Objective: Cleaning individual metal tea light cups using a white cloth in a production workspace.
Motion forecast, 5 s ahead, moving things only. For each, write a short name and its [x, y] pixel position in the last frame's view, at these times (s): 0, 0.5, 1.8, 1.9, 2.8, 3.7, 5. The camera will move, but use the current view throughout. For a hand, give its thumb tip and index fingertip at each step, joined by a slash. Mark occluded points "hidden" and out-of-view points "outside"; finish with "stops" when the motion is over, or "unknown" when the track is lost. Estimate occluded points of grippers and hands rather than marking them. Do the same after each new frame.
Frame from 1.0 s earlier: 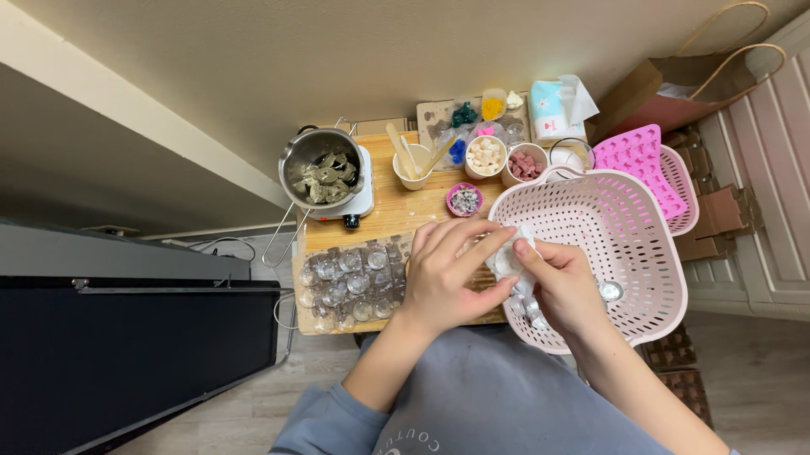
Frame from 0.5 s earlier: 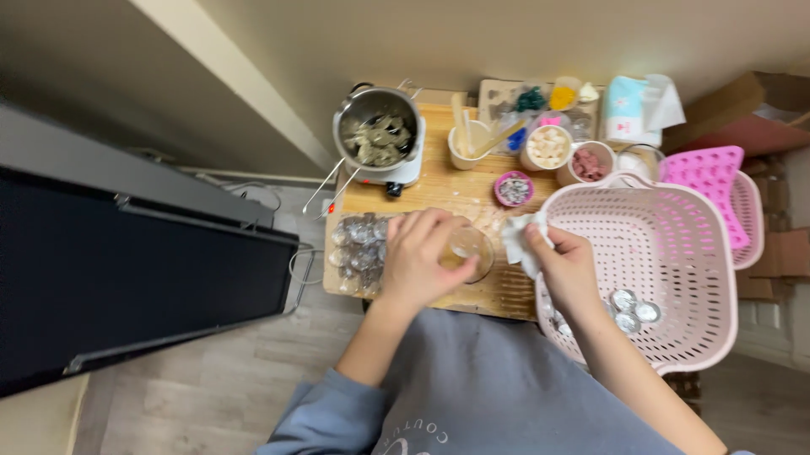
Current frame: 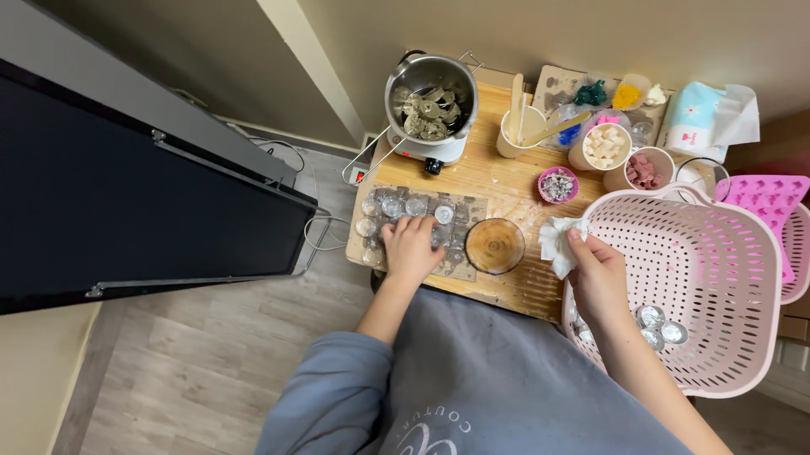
white cloth: [558, 243] [549, 247] [485, 226] [491, 220] [627, 331] [695, 322] [619, 330]
clear tea light cup: hidden hidden [392, 240] [418, 237] [612, 288] [649, 285] hidden
left hand: [441, 247]/[436, 223] [445, 248]/[433, 224] [396, 254]/[389, 228] [420, 251]/[414, 220] [637, 314]/[658, 282] [653, 259]/[667, 284] [653, 276]/[647, 285]
right hand: [574, 232]/[559, 243] [571, 236]/[552, 245] [492, 230]/[485, 217] [500, 229]/[494, 213] [638, 328]/[617, 315] [694, 338]/[706, 320] [620, 316]/[607, 304]

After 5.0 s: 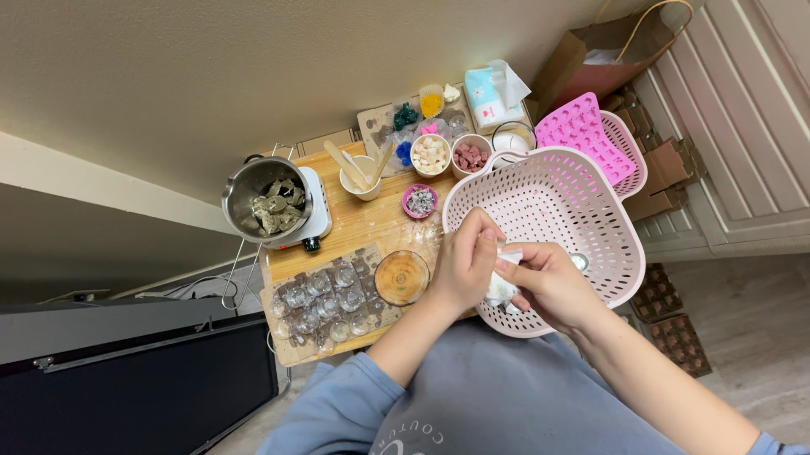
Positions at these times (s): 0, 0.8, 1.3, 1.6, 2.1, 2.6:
white cloth: [502, 281] [502, 256] [512, 264] [516, 263] [554, 239] [514, 270]
left hand: [487, 229]/[492, 236] [494, 220]/[497, 228] [496, 235]/[496, 232] [499, 251]/[496, 244] [489, 248]/[492, 241] [491, 233]/[500, 239]
right hand: [496, 269]/[483, 265] [513, 270]/[496, 250] [516, 262]/[504, 260] [517, 275]/[494, 263] [564, 236]/[550, 241] [530, 259]/[512, 251]

